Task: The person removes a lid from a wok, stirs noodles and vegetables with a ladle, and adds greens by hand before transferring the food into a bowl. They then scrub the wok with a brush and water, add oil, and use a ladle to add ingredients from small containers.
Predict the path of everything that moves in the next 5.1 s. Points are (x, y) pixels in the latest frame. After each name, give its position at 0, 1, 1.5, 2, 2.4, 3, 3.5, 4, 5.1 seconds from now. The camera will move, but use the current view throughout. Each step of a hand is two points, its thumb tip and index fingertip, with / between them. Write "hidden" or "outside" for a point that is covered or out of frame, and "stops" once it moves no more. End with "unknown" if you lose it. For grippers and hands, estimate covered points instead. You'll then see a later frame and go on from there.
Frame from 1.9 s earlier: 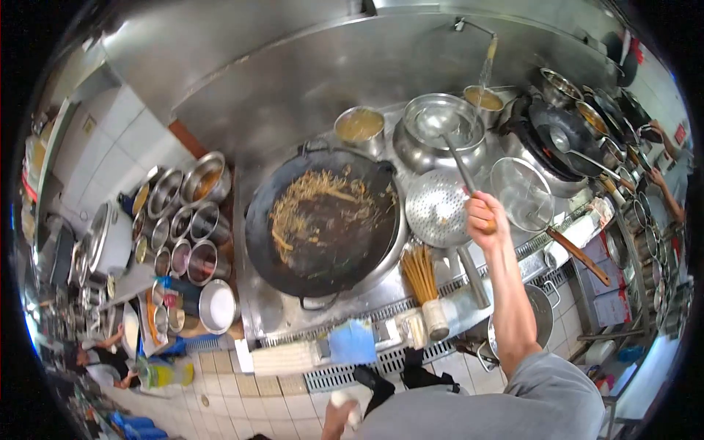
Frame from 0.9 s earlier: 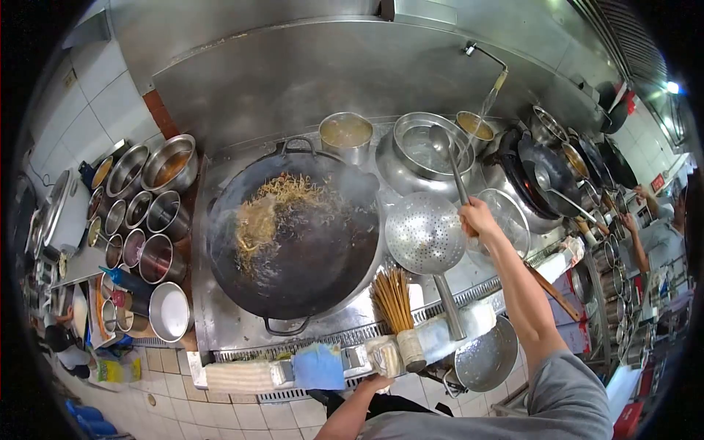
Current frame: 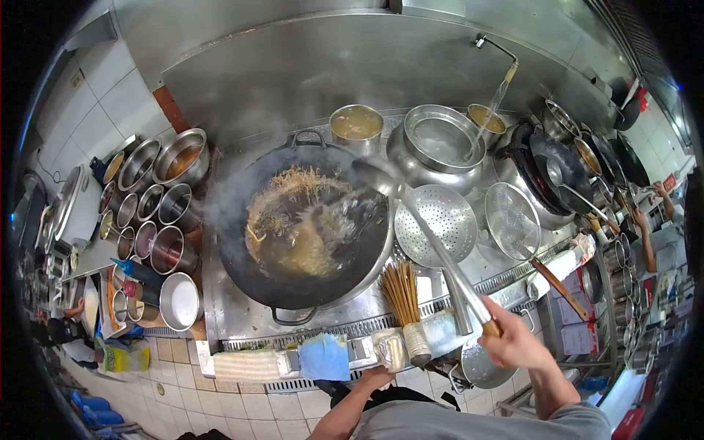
long steel ladle with wooden grip: (429, 233) (460, 171) (447, 220) (447, 285) stops
bamboo wok brush: (407, 311) (407, 311) (407, 311) (407, 311) (407, 303) (266, 230) (288, 196) (295, 195) (312, 208)
rolled white cloth: (389, 351) (389, 354) (391, 349) (294, 422) (285, 431) outside outside (255, 433) (272, 438)
left hand: (398, 376)/(388, 373) (399, 377)/(388, 372) (393, 381)/(386, 368) (303, 427)/(290, 414) (292, 434)/(280, 426) outside/(267, 439) outside/(257, 439) (264, 433)/(257, 428) (283, 438)/(271, 431)
right hand: (485, 343)/(479, 300) (478, 190)/(482, 196) (513, 297)/(489, 281) (457, 368)/(467, 342) (413, 340)/(435, 314) (281, 257)/(286, 239) (294, 228)/(303, 211) (310, 219)/(314, 208) (330, 233)/(331, 226)

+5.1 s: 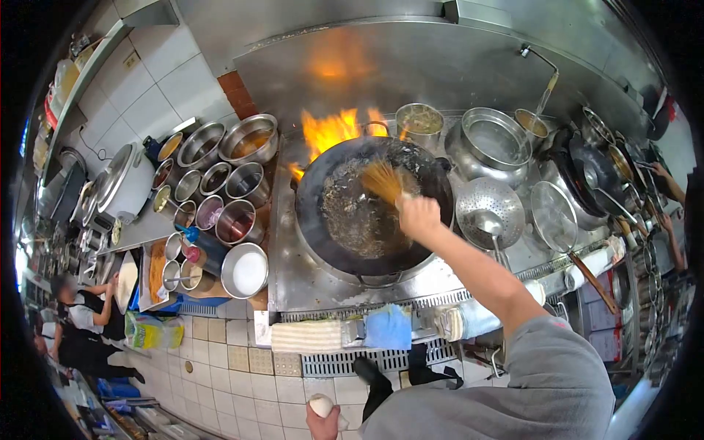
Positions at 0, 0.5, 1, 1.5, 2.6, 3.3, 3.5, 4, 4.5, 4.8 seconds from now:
bamboo wok brush: (389, 188) (448, 202) (381, 167) (343, 199) (342, 179) (376, 240) (373, 166) (373, 163) (370, 167) (420, 187)
rolled white cloth: (324, 408) (323, 408) (321, 412) (314, 426) (298, 410) (307, 405) (310, 397) (339, 383) (350, 375) (344, 395)
left hand: (337, 408)/(325, 401) (335, 408)/(322, 401) (335, 410)/(320, 405) (323, 425)/(315, 420) (309, 409)/(295, 401) (320, 404)/(305, 396) (324, 396)/(309, 387) (351, 385)/(336, 374) (364, 379)/(349, 368) (358, 389)/(343, 378)
right hand: (408, 209)/(408, 203) (485, 209)/(478, 192) (391, 189)/(398, 181) (363, 223)/(370, 207) (352, 207)/(363, 199) (405, 252)/(404, 231) (393, 192)/(396, 176) (391, 190)/(394, 176) (393, 194)/(393, 183) (432, 202)/(435, 193)

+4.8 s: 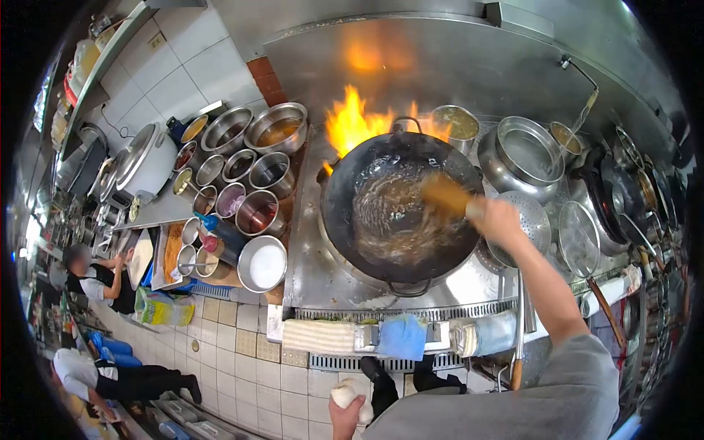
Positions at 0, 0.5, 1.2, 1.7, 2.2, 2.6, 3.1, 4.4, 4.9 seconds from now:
long steel ladle with wooden grip: (520, 288) (520, 288) (520, 288) (520, 288) (520, 288) (520, 288) (520, 288) (520, 288) (576, 316)
bamboo wok brush: (452, 198) (427, 225) (420, 160) (373, 215) (452, 177) (449, 231) (479, 243) (398, 287) (486, 305)
large black wok: (403, 208) (403, 207) (402, 207) (404, 207) (403, 208) (404, 207) (402, 204) (408, 221) (402, 219)
rolled white cloth: (350, 399) (403, 305) (375, 289) (373, 288) (377, 288) (378, 286) (375, 280) (369, 344) (372, 304)
left hand: (364, 394)/(351, 383) (393, 295)/(407, 296) (381, 283)/(377, 280) (379, 282)/(376, 280) (383, 282)/(372, 280) (383, 279)/(372, 277) (379, 272)/(376, 269) (379, 339)/(360, 321) (375, 295)/(371, 290)
right hand: (464, 216)/(467, 205) (452, 238)/(451, 222) (446, 181)/(448, 170) (397, 226)/(400, 217) (462, 189)/(466, 186) (468, 253)/(471, 246) (501, 274)/(503, 260) (452, 339)/(460, 316) (522, 355)/(532, 345)

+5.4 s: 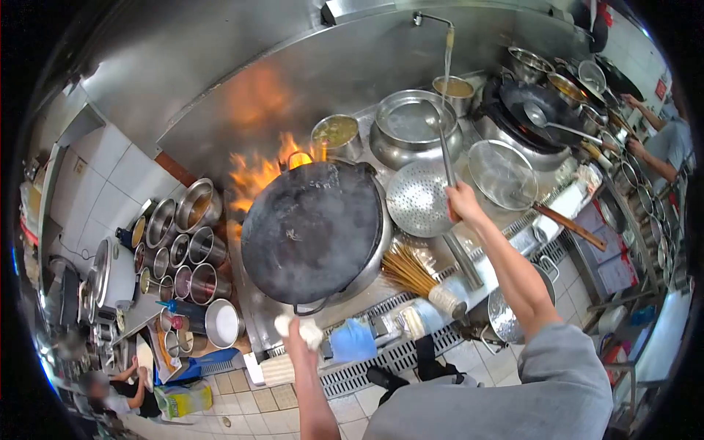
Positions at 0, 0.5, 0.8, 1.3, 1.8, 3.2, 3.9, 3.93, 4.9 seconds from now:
long steel ladle with wooden grip: (445, 156) (423, 102) (430, 131) (422, 115) (428, 150) (422, 152) (444, 238) (445, 239) (438, 247)
bamboo wok brush: (424, 283) (424, 283) (424, 283) (424, 283) (424, 283) (424, 283) (424, 283) (424, 283) (316, 268)
rolled white cloth: (298, 329) (324, 420) (316, 416) (319, 420) (317, 414) (324, 424) (315, 401) (315, 401) (300, 419)
left hand: (296, 321)/(293, 318) (329, 419)/(319, 416) (326, 414)/(313, 412) (329, 421)/(314, 420) (329, 409)/(308, 403) (338, 422)/(320, 419) (330, 401)/(312, 395) (330, 401)/(312, 395) (312, 417)/(296, 414)
right hand: (446, 189)/(447, 192) (427, 130)/(428, 132) (430, 141)/(435, 143) (430, 147)/(431, 146) (461, 178)/(456, 180) (451, 177)/(449, 182) (476, 315)/(476, 284) (478, 316)/(479, 286) (328, 273)/(322, 257)

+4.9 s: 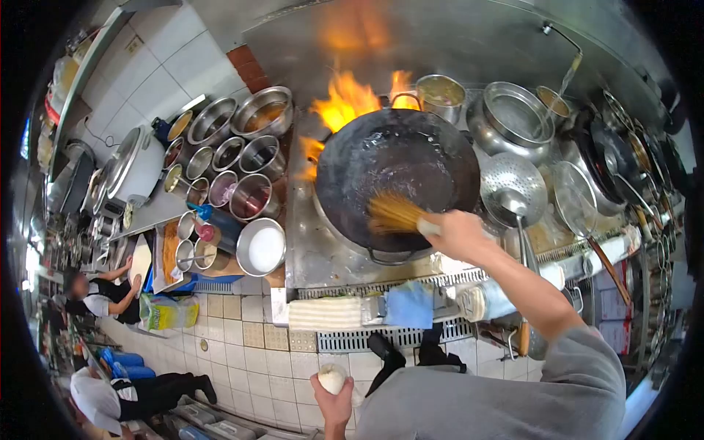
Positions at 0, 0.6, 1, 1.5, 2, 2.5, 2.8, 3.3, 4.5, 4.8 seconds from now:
bamboo wok brush: (405, 218) (372, 172) (369, 190) (383, 186) (385, 201) (420, 174) (358, 189) (378, 143) (378, 203) (408, 133)
rolled white cloth: (333, 379) (321, 386) (318, 380) (347, 367) (353, 380) (345, 401) (343, 398) (330, 396) (350, 371) (361, 349)
left hand: (349, 380)/(330, 373) (333, 383)/(315, 376) (330, 376)/(313, 368) (355, 367)/(345, 355) (362, 378)/(351, 367) (351, 397)/(344, 391) (351, 393)/(347, 390) (339, 394)/(336, 391) (362, 370)/(348, 359) (371, 349)/(359, 339)
right hand: (436, 227)/(433, 208) (388, 197)/(392, 183) (398, 215)/(397, 200) (413, 212)/(409, 197) (421, 215)/(419, 203) (436, 189)/(438, 180) (386, 217)/(388, 200) (390, 177)/(399, 159) (413, 221)/(412, 205) (429, 152)/(433, 151)

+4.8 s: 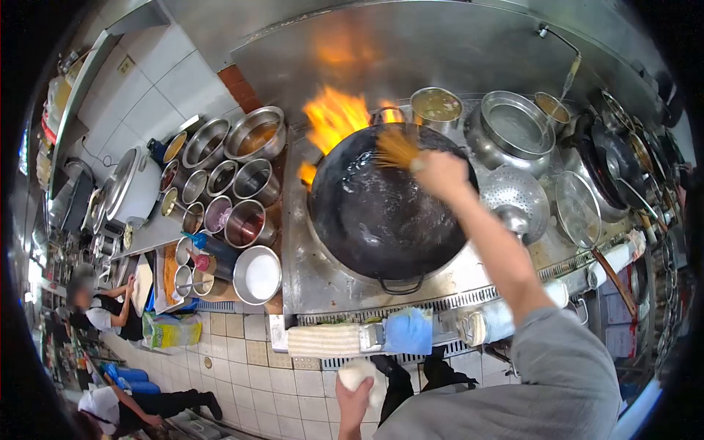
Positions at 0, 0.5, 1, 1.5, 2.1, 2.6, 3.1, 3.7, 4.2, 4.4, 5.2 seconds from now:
long steel ladle with wooden grip: (519, 240) (519, 240) (519, 240) (519, 240) (519, 240) (519, 240) (519, 240) (519, 240) (532, 270) (531, 267) (522, 283)
bamboo wok brush: (403, 154) (405, 155) (405, 151) (504, 139) (489, 203) (428, 280) (423, 216) (490, 287) stops
large black wok: (393, 200) (393, 202) (396, 203) (398, 203) (403, 211) (412, 224) (430, 224) (403, 224) (406, 211) (408, 212) (397, 238)
rolled white cloth: (359, 377) (393, 292) (385, 287) (384, 285) (382, 287) (342, 299) (373, 362) (363, 311) (375, 293) (376, 292) (425, 322)
left hand: (369, 378)/(356, 367) (388, 282)/(393, 282) (390, 281)/(379, 277) (387, 279)/(379, 274) (385, 281)/(381, 274) (354, 296)/(341, 276) (386, 352)/(356, 339) (368, 303)/(361, 294) (379, 285)/(373, 277) (381, 284)/(376, 278) (433, 339)/(419, 316)
right hand: (423, 175)/(428, 174) (428, 176)/(431, 170) (433, 170)/(436, 168) (527, 172)/(531, 158) (526, 239)/(530, 222) (469, 342)/(474, 316) (458, 298)/(466, 270) (520, 327)/(529, 313) (520, 346)/(530, 330) (519, 347)/(527, 334) (500, 304)/(499, 287)

